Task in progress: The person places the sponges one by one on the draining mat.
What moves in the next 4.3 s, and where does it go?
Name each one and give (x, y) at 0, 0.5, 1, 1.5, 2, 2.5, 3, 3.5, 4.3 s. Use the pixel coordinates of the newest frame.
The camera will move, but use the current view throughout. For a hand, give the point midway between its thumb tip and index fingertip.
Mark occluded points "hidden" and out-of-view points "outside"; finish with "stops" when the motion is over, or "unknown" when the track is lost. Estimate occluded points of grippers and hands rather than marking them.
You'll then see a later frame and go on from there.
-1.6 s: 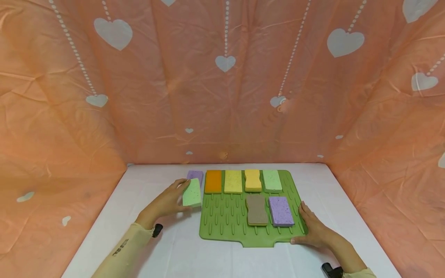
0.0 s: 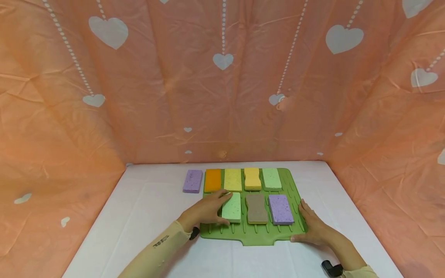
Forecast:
left hand: (229, 209) (232, 210) (232, 211) (222, 203) (205, 194) (193, 186) (189, 182) stops

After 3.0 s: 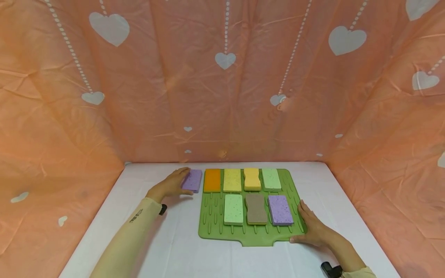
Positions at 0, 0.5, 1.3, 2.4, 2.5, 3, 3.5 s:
purple sponge: (192, 181) (192, 181) (192, 181) (195, 192) (197, 193) (203, 202) hidden
left hand: (188, 181) (186, 182) (188, 182) (191, 192) (192, 194) (198, 202) unknown

